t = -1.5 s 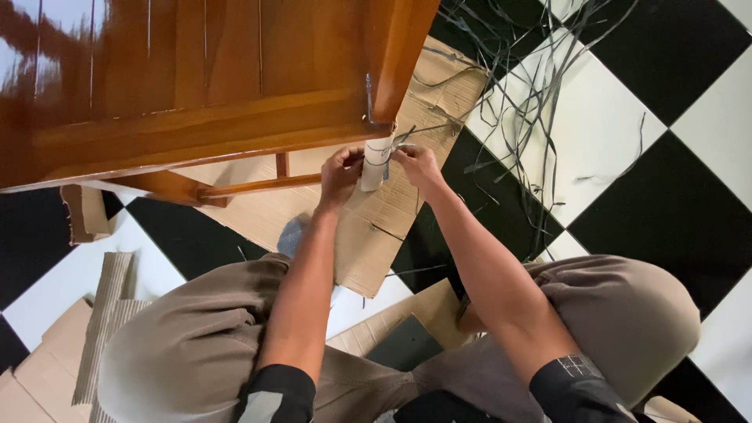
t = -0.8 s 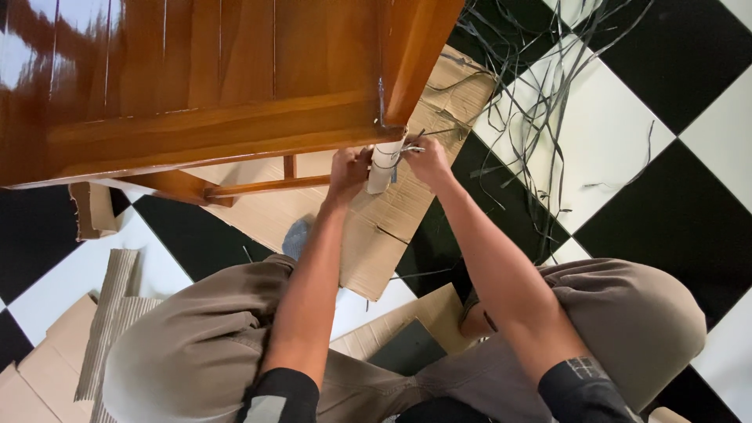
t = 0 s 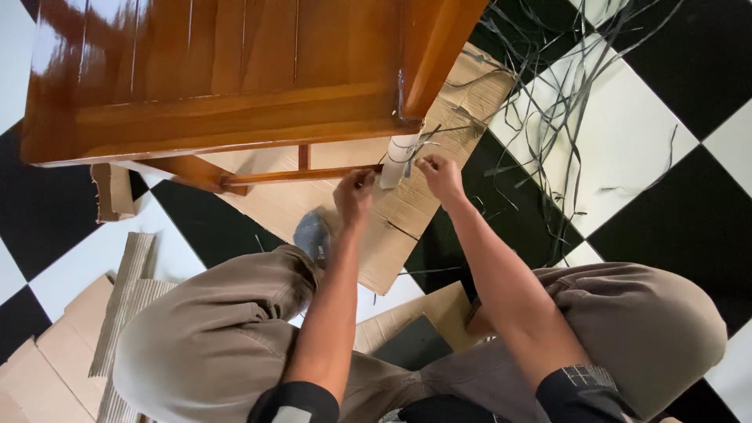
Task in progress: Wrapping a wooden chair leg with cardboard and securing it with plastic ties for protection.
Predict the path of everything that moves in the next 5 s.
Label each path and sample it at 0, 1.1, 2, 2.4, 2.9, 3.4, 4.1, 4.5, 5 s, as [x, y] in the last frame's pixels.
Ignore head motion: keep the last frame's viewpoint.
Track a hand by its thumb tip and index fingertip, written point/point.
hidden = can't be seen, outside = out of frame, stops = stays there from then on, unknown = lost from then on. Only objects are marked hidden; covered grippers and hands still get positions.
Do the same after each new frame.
dark plastic tie strip: [402, 154] [388, 183] [390, 196] [389, 185] [390, 185] [384, 188] [389, 188] stops
left hand: [375, 173]/[371, 178] [381, 185]/[379, 187] [395, 191]/[393, 195] [393, 191]/[391, 193] [393, 197]/[395, 195] [385, 192]/[388, 191] [381, 183]/[383, 190] stops
right hand: [417, 164]/[419, 166] [393, 200]/[388, 193] [389, 218]/[387, 217] [404, 213]/[405, 214] [390, 185]/[391, 178] [392, 194]/[389, 190] [400, 202]/[400, 200] [394, 197]/[397, 182] [388, 182]/[394, 179]

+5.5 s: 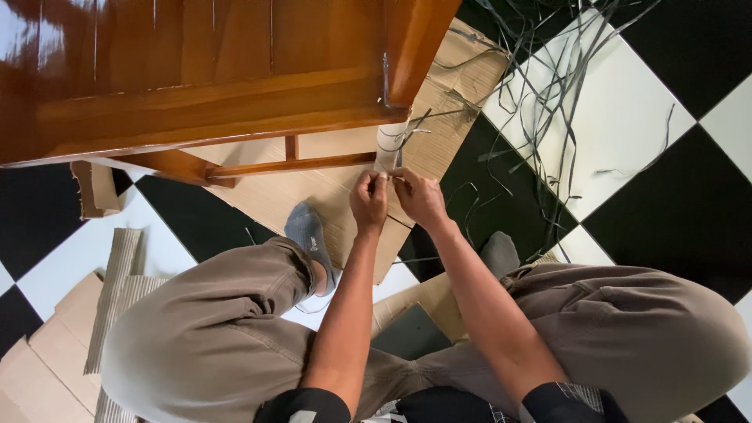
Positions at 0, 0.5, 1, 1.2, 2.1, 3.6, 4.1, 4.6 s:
right hand: [395, 181]/[392, 175] [392, 178]/[393, 176] [395, 179]/[395, 178] [395, 183]/[398, 180] [406, 180]/[408, 175] [411, 165]/[416, 166] stops

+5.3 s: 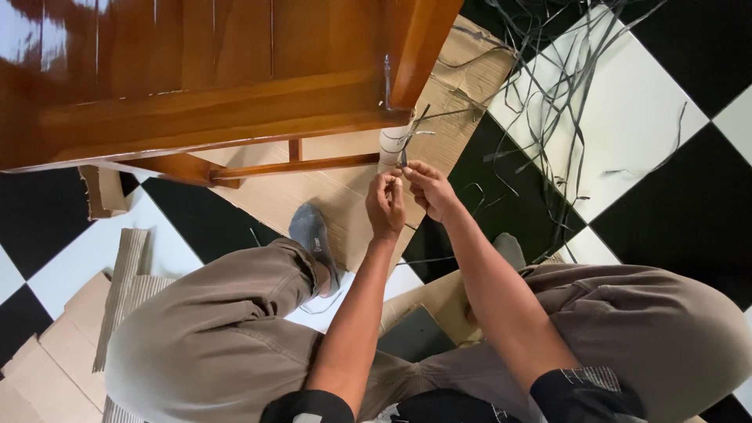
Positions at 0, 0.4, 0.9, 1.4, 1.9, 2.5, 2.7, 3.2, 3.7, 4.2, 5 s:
left hand: [398, 178]/[399, 184] [401, 174]/[399, 180] [388, 168]/[391, 176] [390, 168]/[386, 172] [384, 170]/[385, 172] [386, 170]/[387, 174] [386, 170]/[387, 173] [387, 174]/[388, 169] [388, 172]/[388, 172] [383, 170]/[381, 173] [373, 171]/[378, 175]
right hand: [407, 169]/[404, 167] [399, 177]/[398, 169] [397, 172]/[398, 170] [393, 179]/[395, 176] [393, 174]/[395, 174] [394, 172]/[397, 168] [394, 171]/[395, 169] [393, 176]/[393, 173] [395, 175]/[396, 172] [395, 172]/[398, 169] [412, 161]/[417, 164]

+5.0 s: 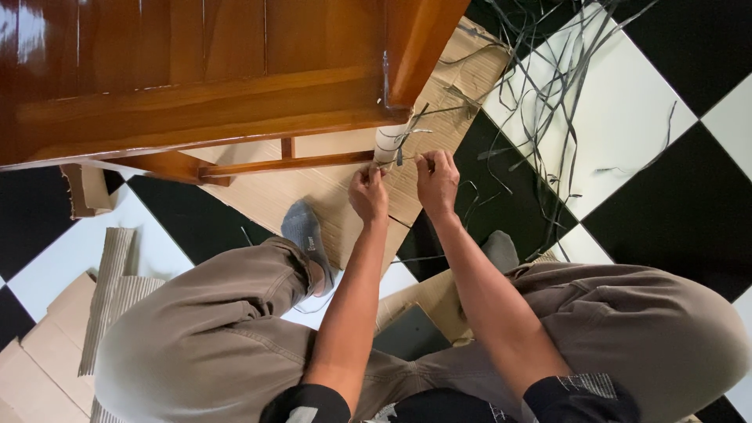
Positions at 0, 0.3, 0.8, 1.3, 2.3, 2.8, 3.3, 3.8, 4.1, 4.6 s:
dark plastic tie strip: [396, 163] [397, 162] [403, 164] [402, 162] [389, 175] [421, 149] stops
left hand: [376, 165]/[381, 170] [388, 166]/[388, 169] [398, 158]/[396, 157] [398, 159]/[398, 158] [390, 201]/[384, 206] [457, 223]/[451, 214] [532, 270]/[530, 236] [538, 263]/[539, 231] [532, 250]/[537, 232] [507, 212]/[508, 201]
right hand: [417, 158]/[422, 161] [416, 162]/[420, 164] [408, 169]/[412, 169] [406, 174]/[409, 174] [423, 221]/[425, 221] [451, 221]/[449, 217] [494, 224]/[493, 220] [503, 226]/[500, 224] [502, 227]/[498, 225] [529, 198]/[531, 197]

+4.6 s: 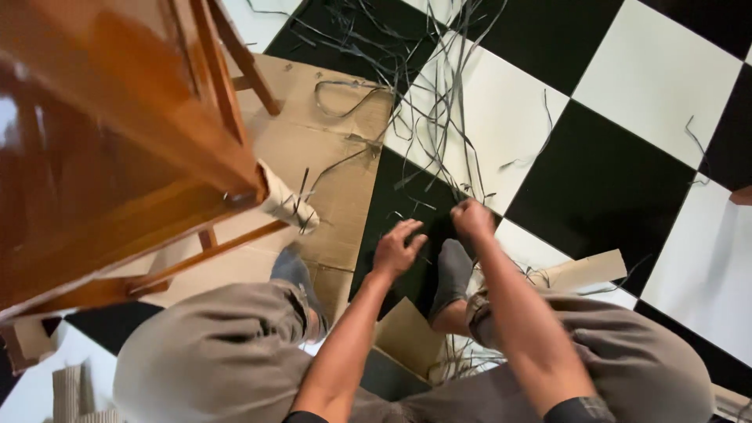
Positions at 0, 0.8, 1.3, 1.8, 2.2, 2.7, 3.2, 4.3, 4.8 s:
bunch of dark plastic strips: [358, 41] [358, 41] [358, 41] [350, 70] [359, 80] [352, 81] [347, 121] [414, 192] [433, 170]
left hand: [423, 239]/[422, 226] [370, 227]/[348, 200] [371, 240]/[348, 212] [370, 244]/[350, 218] [371, 242]/[352, 217] [371, 245]/[352, 220] [380, 242]/[360, 217] [380, 231]/[388, 227] [387, 237]/[395, 236]
right hand: [455, 211]/[459, 208] [422, 150]/[427, 138] [369, 126]/[396, 90] [378, 125]/[395, 104] [399, 139]/[410, 129] [378, 127]/[387, 122] [383, 182]/[390, 184] [446, 237]/[437, 220] [383, 213]/[384, 206]

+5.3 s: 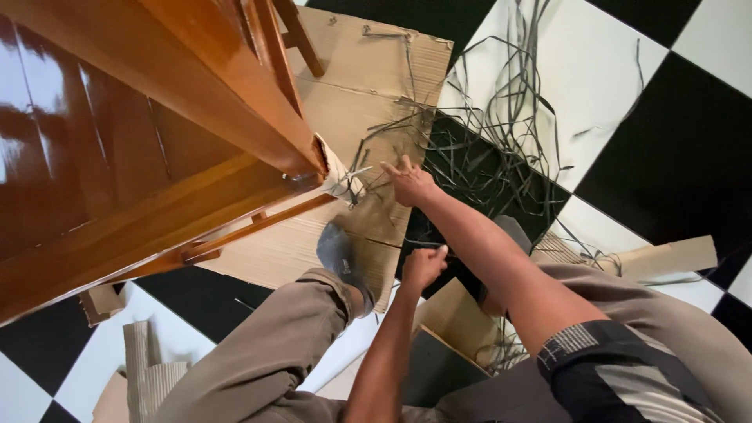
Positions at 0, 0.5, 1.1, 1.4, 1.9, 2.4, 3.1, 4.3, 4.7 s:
thin dark plastic strip: [429, 244] [423, 234] [413, 193] [426, 195] [411, 207] [415, 200] [389, 214] [380, 212] [418, 183]
left hand: [445, 250]/[445, 263] [423, 240]/[422, 245] [403, 215]/[409, 214] [411, 210]/[415, 206] [380, 201]/[388, 199] [359, 200]/[366, 206] [373, 209]/[378, 215] [350, 229]/[353, 226] [354, 231]/[358, 226]
right hand: [402, 189]/[385, 164] [417, 179]/[415, 161] [451, 178]/[451, 168] [456, 183]/[451, 171] [437, 204]/[436, 205] [510, 171]/[513, 166] [401, 215]/[406, 221] [386, 237]/[405, 219] [428, 206]/[435, 205]

